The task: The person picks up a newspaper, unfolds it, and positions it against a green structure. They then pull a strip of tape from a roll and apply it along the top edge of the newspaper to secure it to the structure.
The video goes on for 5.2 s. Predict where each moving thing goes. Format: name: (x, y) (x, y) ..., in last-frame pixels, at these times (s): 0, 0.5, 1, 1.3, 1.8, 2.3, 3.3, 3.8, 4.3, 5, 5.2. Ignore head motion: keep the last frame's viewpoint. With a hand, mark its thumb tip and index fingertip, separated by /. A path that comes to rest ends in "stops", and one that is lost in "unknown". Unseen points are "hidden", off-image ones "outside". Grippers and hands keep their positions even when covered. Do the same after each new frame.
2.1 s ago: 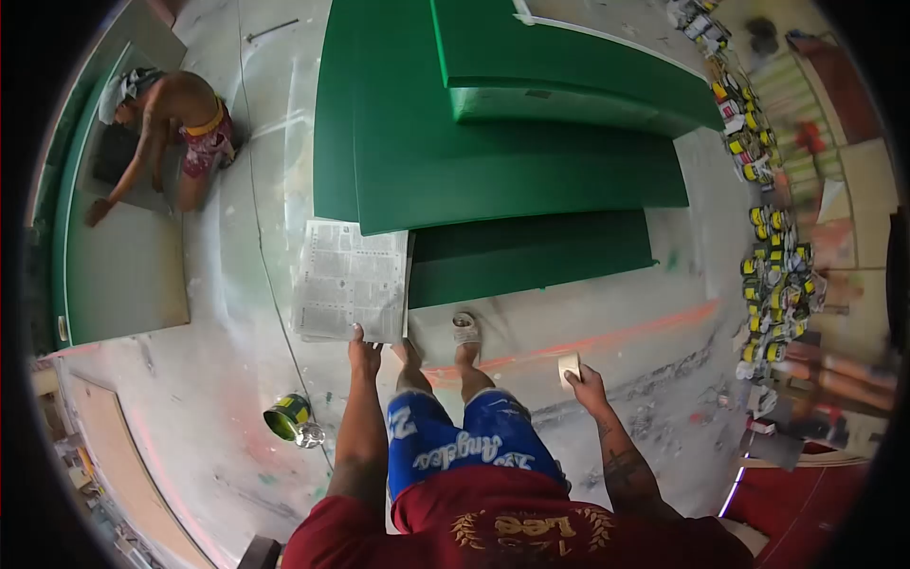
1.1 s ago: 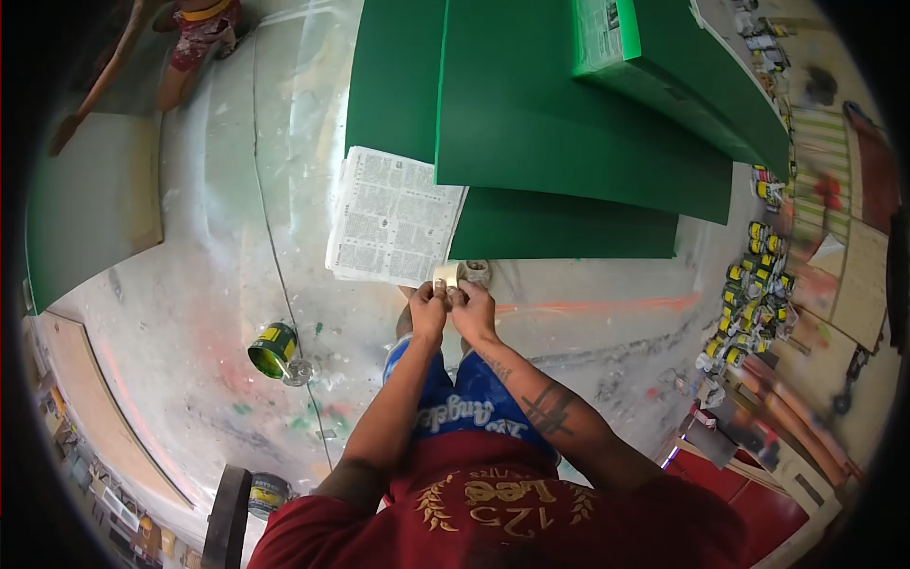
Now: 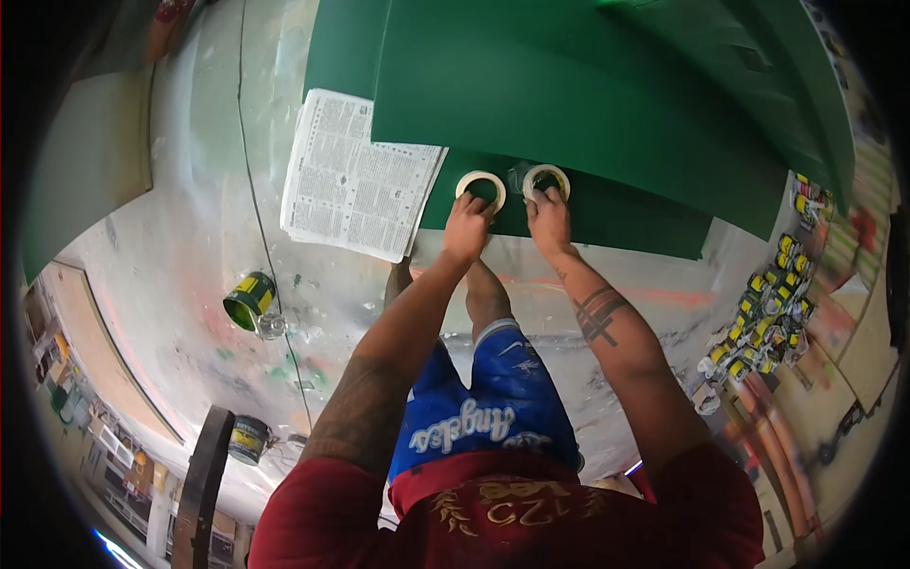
large newspaper sheet: (357, 178) (357, 178) (352, 177) (343, 177) (335, 166) (343, 165) (269, 233) (331, 302) (499, 379) (611, 476) (593, 482)
stack of newspapers: (354, 181) (354, 181) (354, 181) (354, 181) (354, 181) (354, 181) (301, 191) (320, 191) (349, 186) (334, 176) (353, 179)
left hand: (488, 220)/(492, 202) (312, 224)/(283, 224) (303, 227)/(283, 221) (298, 222)/(288, 222) (301, 220)/(292, 214) (342, 263)/(312, 216) (202, 278)/(206, 264) (178, 244)/(178, 230) (233, 186)/(239, 182) (368, 240)/(372, 228) (397, 233)/(400, 215)
right hand: (529, 201)/(532, 191) (491, 226)/(490, 219) (392, 253)/(390, 248) (374, 253)/(372, 248) (297, 223)/(315, 222) (312, 239)/(323, 234) (343, 383)/(357, 384) (533, 545)/(532, 550) unknown

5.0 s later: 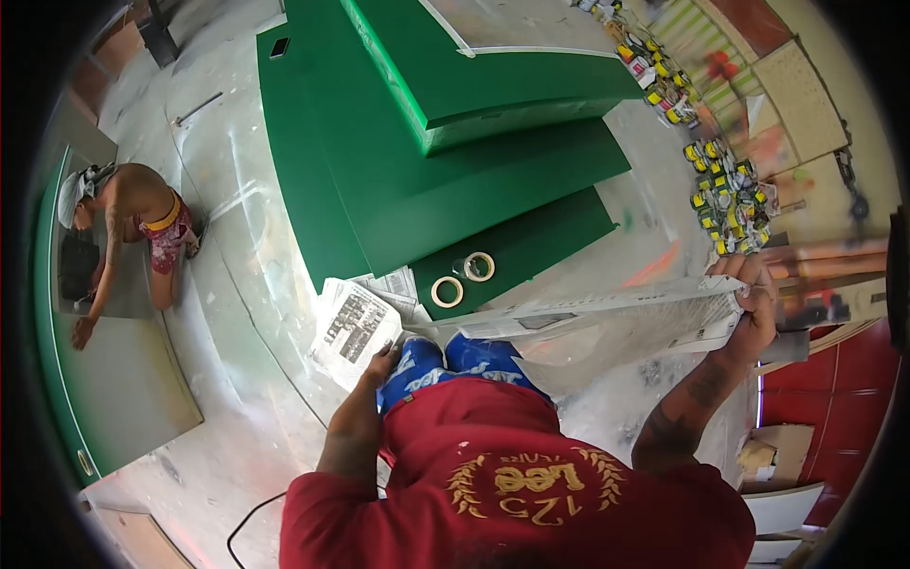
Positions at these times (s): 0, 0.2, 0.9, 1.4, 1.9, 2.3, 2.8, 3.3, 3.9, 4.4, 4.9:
large newspaper sheet: (583, 320) (575, 329) (543, 310) (565, 310) (621, 299) (651, 263) (614, 277) (689, 273) (602, 245) (605, 264) (605, 234)
stack of newspapers: (358, 327) (370, 323) (364, 336) (353, 324) (377, 314) (449, 365) stops
left hand: (398, 342)/(398, 342) (412, 330)/(409, 324) (408, 367)/(382, 348) (406, 317)/(379, 308) (383, 324)/(380, 324) (551, 339)/(548, 301) (626, 318)/(625, 284) (726, 271)/(726, 231) (498, 328)/(505, 280) (510, 281)/(505, 277) (496, 300)/(475, 275)
right hand: (746, 292)/(742, 298) (741, 289)/(739, 297) (721, 248)/(718, 255) (735, 246)/(734, 256) (737, 262)/(732, 268) (725, 202)/(736, 219) (636, 264)/(653, 234) (679, 217)/(680, 211) (665, 268)/(652, 268) (679, 266)/(668, 265) (682, 257)/(671, 259)

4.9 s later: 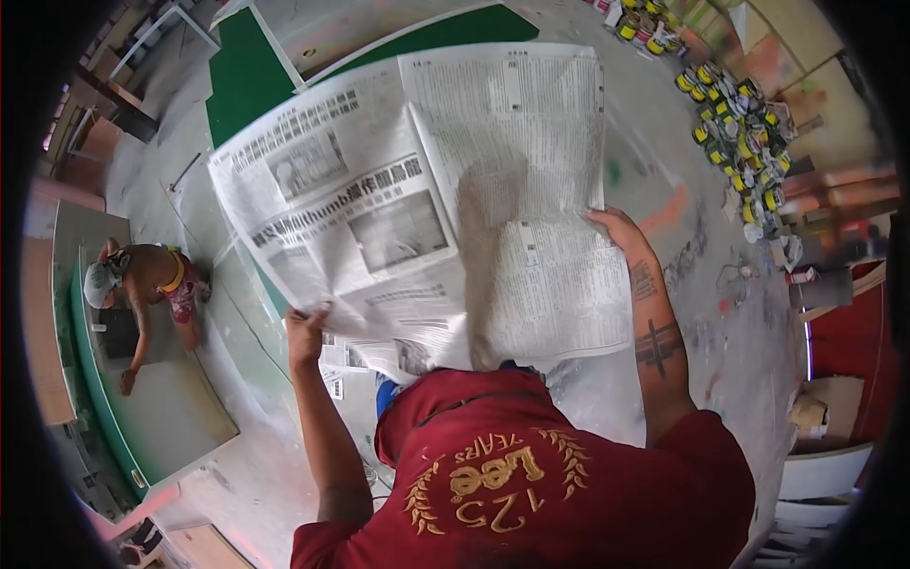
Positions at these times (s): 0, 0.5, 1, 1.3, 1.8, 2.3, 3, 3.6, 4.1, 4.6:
large newspaper sheet: (441, 213) (428, 221) (424, 226) (429, 255) (437, 292) (415, 258) (402, 221) (388, 215) (430, 195) (431, 183)
left hand: (327, 309)/(316, 287) (284, 302)/(266, 291) (289, 307)/(276, 308) (298, 310)/(294, 312) (304, 322)/(296, 312) (272, 286)/(271, 292) (308, 225)/(308, 226) (200, 260)/(203, 261) (233, 225)/(230, 228) (249, 258)/(249, 261)
right hand: (589, 211)/(581, 215) (592, 207)/(585, 203) (575, 230)/(576, 215) (571, 242)/(571, 229) (579, 234)/(571, 217) (562, 178)/(565, 186) (449, 209)/(428, 186) (485, 164)/(483, 161) (540, 133)/(539, 129) (539, 79)/(541, 82)

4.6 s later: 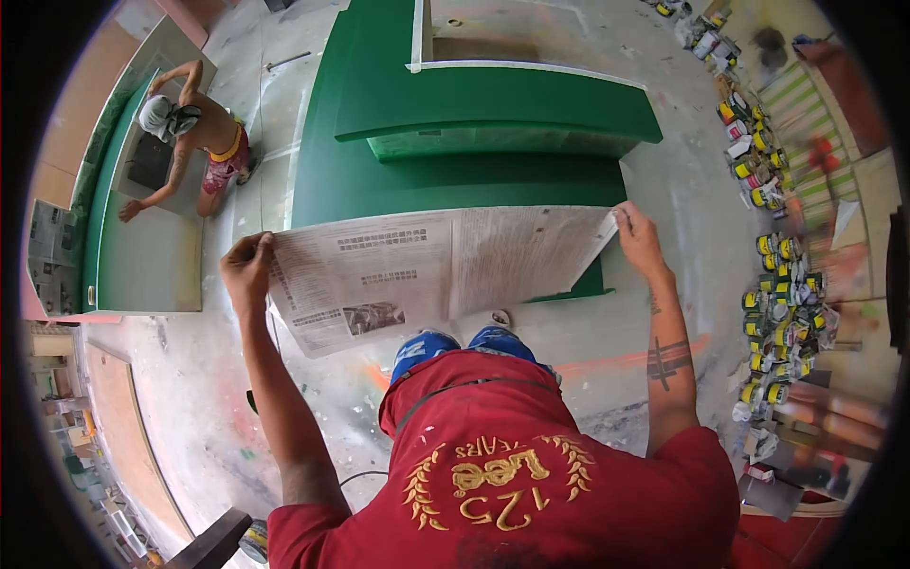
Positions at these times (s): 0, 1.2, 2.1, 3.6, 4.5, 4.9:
large newspaper sheet: (452, 267) (519, 217) (528, 207) (522, 199) (476, 223) (413, 264)
left hand: (267, 237)/(266, 237) (422, 182)/(391, 159) (425, 192)/(422, 183) (410, 178)/(409, 177) (458, 229)/(458, 231) (391, 200)/(380, 193)
right hand: (619, 211)/(619, 213) (601, 177)/(612, 165) (611, 183)/(608, 178) (618, 179)/(621, 165) (451, 242)/(461, 177) (462, 217)/(449, 177)

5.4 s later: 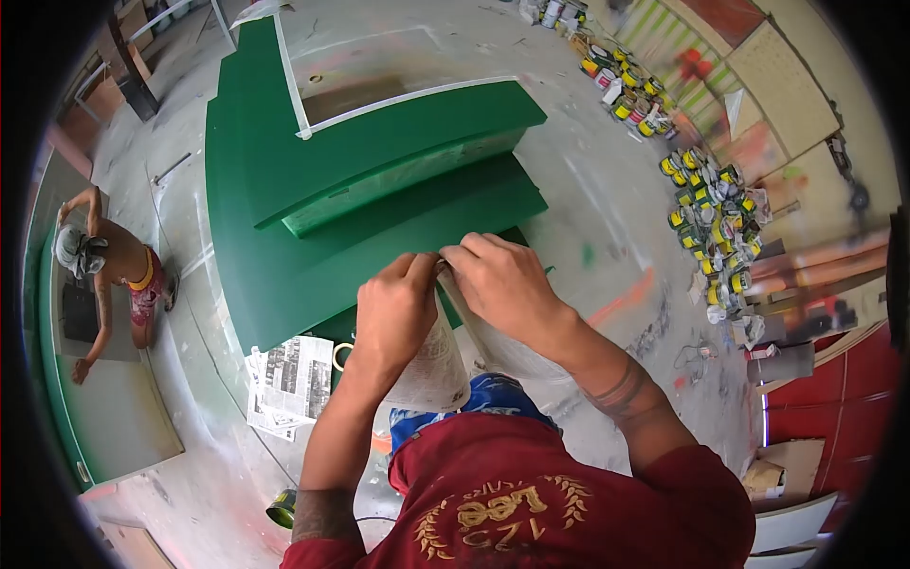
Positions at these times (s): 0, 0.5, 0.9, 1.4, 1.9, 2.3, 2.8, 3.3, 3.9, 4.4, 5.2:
large newspaper sheet: (452, 341) (573, 366) (592, 371) (574, 363) (572, 354) (559, 331) (548, 300) (530, 293) (509, 301) (477, 298) (419, 290)
left hand: (428, 273)/(433, 260) (545, 331)/(564, 306) (564, 328)/(564, 314) (503, 335)/(508, 322) (509, 352)/(492, 338) (477, 314)/(471, 309) (449, 263)/(431, 276) (324, 295)/(320, 310) (280, 336)/(284, 346) (285, 355)/(292, 361) (313, 342)/(328, 341)
right hand: (463, 271)/(460, 259) (585, 316)/(576, 296) (604, 321)/(597, 305) (596, 311)/(589, 309) (587, 302)/(587, 298) (590, 270)/(586, 264) (603, 233)/(606, 238) (633, 222)/(632, 233) (649, 248)/(644, 252) (638, 248)/(633, 253) (531, 293)/(528, 287)

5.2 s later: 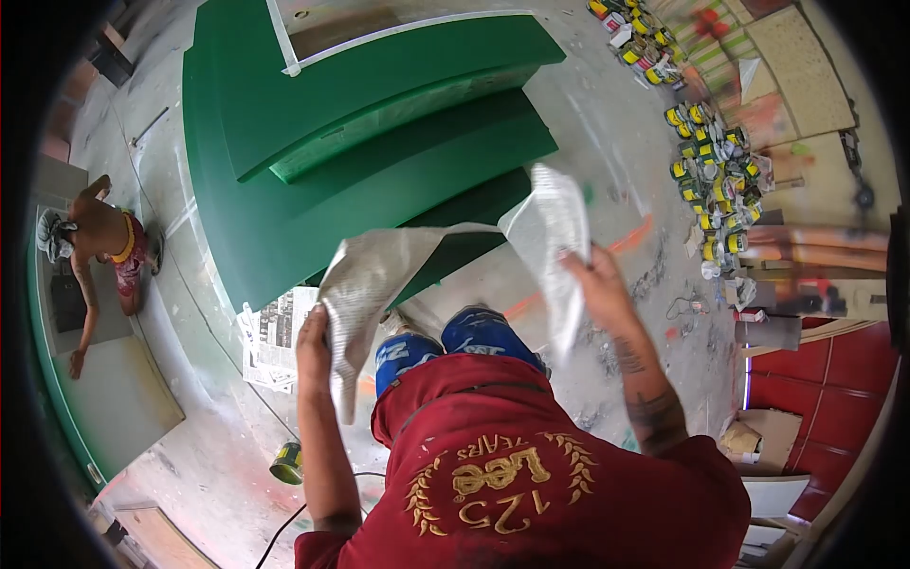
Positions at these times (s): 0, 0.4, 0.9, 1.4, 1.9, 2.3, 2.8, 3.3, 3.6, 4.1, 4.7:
large newspaper sheet: (434, 245) (438, 244) (418, 284) (351, 362) (413, 234) (428, 193) (435, 178) (432, 162) (436, 153) (432, 158) (430, 160)
left hand: (313, 307)/(329, 302) (314, 313)/(347, 285) (298, 380)/(284, 350) (170, 502)/(155, 482) (288, 307)/(284, 290) (310, 229)/(309, 223) (309, 212)/(311, 210) (299, 205)/(311, 188) (380, 171)/(372, 153) (384, 168)/(381, 151) (368, 175)/(340, 155)
right hand: (562, 254)/(556, 244) (402, 359)/(394, 307) (555, 199)/(540, 180) (449, 226)/(417, 222) (520, 151)/(513, 148) (525, 139)/(522, 137) (510, 110)/(504, 108) (527, 111)/(507, 113) (528, 113)/(506, 113) (488, 122)/(489, 113) (436, 143)/(431, 126)

